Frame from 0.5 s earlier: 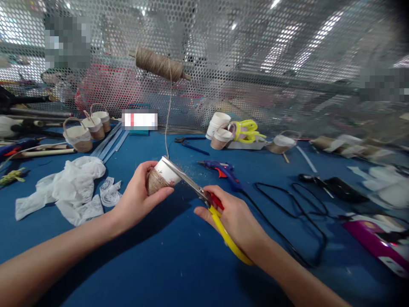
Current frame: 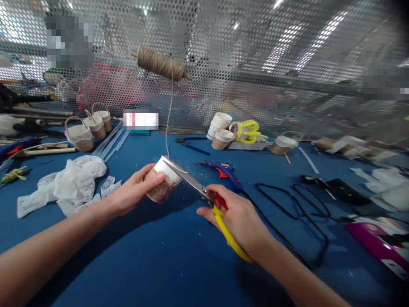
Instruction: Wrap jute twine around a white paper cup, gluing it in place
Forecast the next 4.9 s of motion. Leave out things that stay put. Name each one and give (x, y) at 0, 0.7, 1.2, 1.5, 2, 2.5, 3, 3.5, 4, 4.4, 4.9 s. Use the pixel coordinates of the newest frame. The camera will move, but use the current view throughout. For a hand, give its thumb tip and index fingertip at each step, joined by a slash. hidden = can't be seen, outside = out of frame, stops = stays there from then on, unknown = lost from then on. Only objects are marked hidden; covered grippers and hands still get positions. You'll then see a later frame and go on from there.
left hand: (166, 171)/(169, 171) (170, 180)/(165, 167) (168, 180)/(161, 165) (172, 186)/(162, 167) (171, 186)/(161, 164) (168, 174)/(167, 170) (172, 182)/(165, 168) (170, 181)/(164, 167) (172, 182)/(168, 172) (171, 181)/(165, 169) (165, 173)/(167, 171)
right hand: (196, 208)/(205, 196) (195, 208)/(204, 197) (196, 210)/(205, 199) (192, 215)/(202, 197) (195, 209)/(202, 201) (194, 213)/(202, 197) (194, 211)/(202, 201) (195, 208)/(203, 201) (191, 216)/(201, 196) (196, 211)/(203, 202) (194, 216)/(202, 199)

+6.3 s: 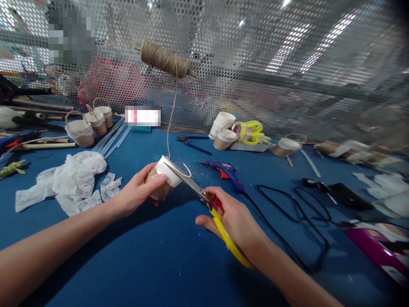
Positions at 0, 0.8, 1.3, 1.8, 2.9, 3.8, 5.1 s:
left hand: (168, 174)/(168, 167) (168, 172)/(169, 168) (169, 176)/(166, 165) (162, 168)/(170, 176) (162, 166)/(170, 177) (163, 171)/(167, 174) (169, 178)/(169, 178)

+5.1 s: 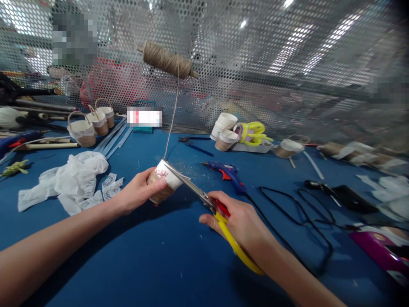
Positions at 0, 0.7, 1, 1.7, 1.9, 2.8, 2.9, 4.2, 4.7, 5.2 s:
twine-wrapped white paper cup: (164, 182) (163, 187) (162, 183) (163, 189) (163, 188) (164, 192) (164, 191) (164, 185) stops
left hand: (170, 179)/(170, 179) (173, 191)/(172, 179) (173, 189)/(169, 171) (174, 189)/(172, 187) (173, 189)/(170, 185) (176, 195)/(172, 191) (177, 196)/(172, 191) (176, 202)/(173, 179) (176, 201)/(172, 178) (176, 200)/(170, 175)
right hand: (196, 213)/(206, 205) (193, 218)/(204, 204) (196, 216)/(206, 206) (195, 220)/(204, 202) (195, 216)/(206, 204) (193, 219)/(204, 201) (193, 218)/(206, 204) (191, 222)/(203, 206) (193, 219)/(205, 207) (195, 218)/(206, 210)

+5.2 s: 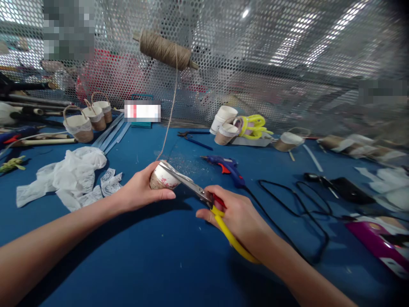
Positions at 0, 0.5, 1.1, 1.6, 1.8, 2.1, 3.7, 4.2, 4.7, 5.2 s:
twine-wrapped white paper cup: (164, 177) (163, 176) (147, 161) (152, 166) (152, 167) (153, 168) (170, 187) (172, 191) (176, 184) (188, 182)
thin white paper rim strip: hidden (190, 171) (181, 175) (181, 175) (181, 175) (185, 174) hidden hidden hidden hidden
left hand: (175, 193)/(170, 169) (174, 189)/(167, 164) (129, 137)/(157, 153) (135, 142)/(160, 157) (136, 142)/(161, 155) (140, 143)/(164, 156) (164, 169)/(173, 180) (161, 168)/(180, 184) (155, 160)/(163, 153) (182, 203)/(181, 167)
right hand: (194, 211)/(206, 203) (198, 206)/(206, 194) (206, 225)/(207, 208) (218, 220)/(201, 200) (226, 213)/(208, 194) (202, 188)/(202, 192) (206, 167)/(210, 184) unknown

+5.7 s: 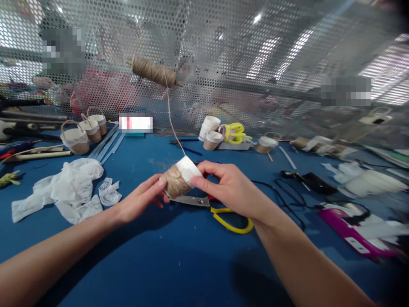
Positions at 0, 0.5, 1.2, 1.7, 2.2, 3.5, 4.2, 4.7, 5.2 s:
twine-wrapped white paper cup: (180, 178) (192, 201) (184, 177) (175, 201) (171, 179) (178, 178) (175, 181) (172, 186) (169, 186)
red and yellow scissors: (209, 203) (209, 203) (209, 203) (209, 203) (209, 203) (209, 203) (245, 204) (234, 203) (234, 203)
blue hot glue gun: (214, 170) (214, 170) (214, 170) (214, 170) (214, 170) (215, 167) (218, 166) (217, 161) (217, 180)
jute twine strand: (171, 124) (170, 130) (167, 137) stops
left hand: (166, 177)/(177, 184) (163, 176)/(159, 188) (170, 190)/(171, 178) (171, 202)/(175, 174) (169, 185)/(164, 174) (179, 187)/(174, 182) (173, 189)/(171, 186) (169, 193)/(167, 192) (170, 198)/(168, 198)
right hand: (191, 178)/(193, 186) (191, 188)/(202, 199) (191, 184)/(191, 189) (188, 192)/(187, 197) (182, 179)/(176, 170) (217, 173)/(218, 169) (229, 197)/(228, 192) (220, 169)/(223, 162) (207, 194)/(200, 194)

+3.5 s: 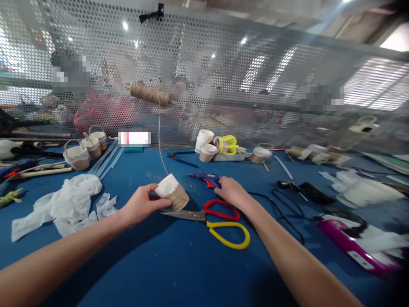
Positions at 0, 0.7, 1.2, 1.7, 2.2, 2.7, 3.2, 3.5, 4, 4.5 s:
twine-wrapped white paper cup: (172, 193) (168, 196) (166, 201) stops
red and yellow scissors: (206, 218) (238, 218) (227, 218) stops
blue hot glue gun: (210, 180) (212, 179) (211, 174) (207, 195) (201, 212) (201, 213) stops
left hand: (172, 202)/(168, 196) (167, 204)/(165, 200) (163, 208)/(162, 207) (164, 213)/(163, 213) stops
right hand: (212, 186)/(213, 182) (223, 211)/(223, 206) (214, 182)/(217, 175) (198, 209)/(193, 209) (197, 220)/(200, 225) (199, 220)/(200, 224) (199, 221)/(203, 225) (199, 224)/(203, 227) (197, 223)/(199, 224) (196, 223)/(203, 228)

